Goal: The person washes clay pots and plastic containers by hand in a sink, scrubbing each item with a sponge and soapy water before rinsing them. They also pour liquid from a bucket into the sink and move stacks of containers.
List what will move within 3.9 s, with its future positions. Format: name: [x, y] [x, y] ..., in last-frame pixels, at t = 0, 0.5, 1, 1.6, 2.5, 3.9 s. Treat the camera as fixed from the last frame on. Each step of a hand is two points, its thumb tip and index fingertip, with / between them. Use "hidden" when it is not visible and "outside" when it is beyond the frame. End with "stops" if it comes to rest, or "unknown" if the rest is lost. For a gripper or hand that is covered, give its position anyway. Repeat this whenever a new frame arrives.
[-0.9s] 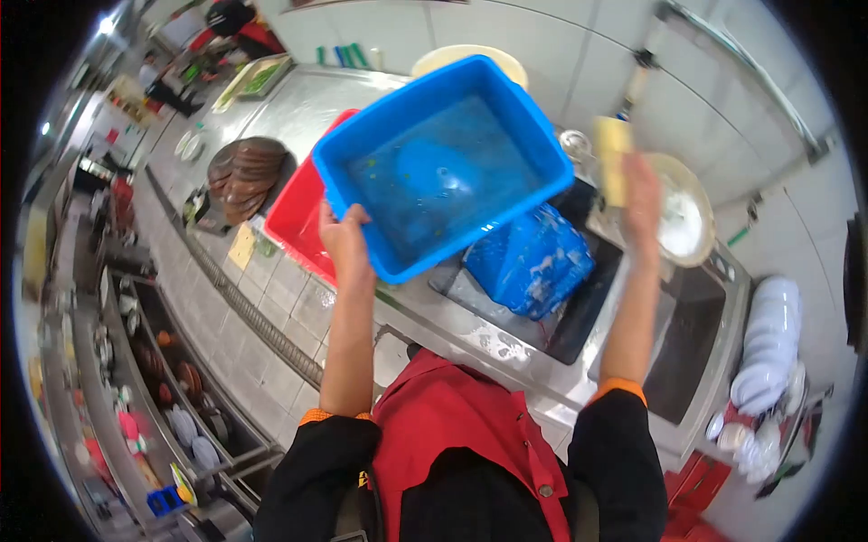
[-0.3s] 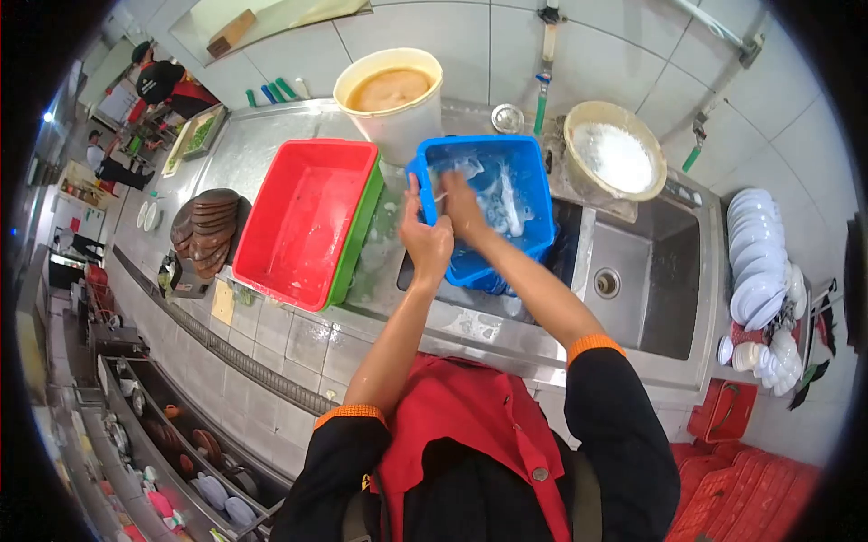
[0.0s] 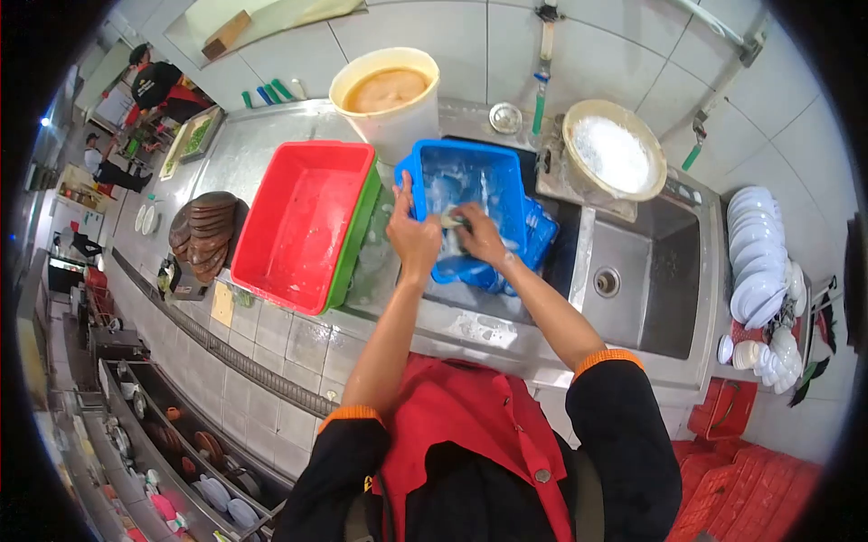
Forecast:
blue plastic tub: [464, 209] [459, 152] [484, 134] [462, 185] [460, 181] [480, 232]
yellow and green sponge: [452, 221] [517, 184] [587, 147] [617, 114] [535, 197] [607, 147]
left hand: [429, 214]/[414, 179] [381, 122]/[384, 114] [404, 177]/[437, 159] [398, 189]/[414, 197] [377, 198]/[401, 178] [444, 253]/[435, 255]
right hand: [465, 219]/[461, 211] [489, 233]/[498, 216] [579, 156]/[588, 144] [606, 119]/[611, 118] [528, 196]/[532, 184] [594, 163]/[610, 143]

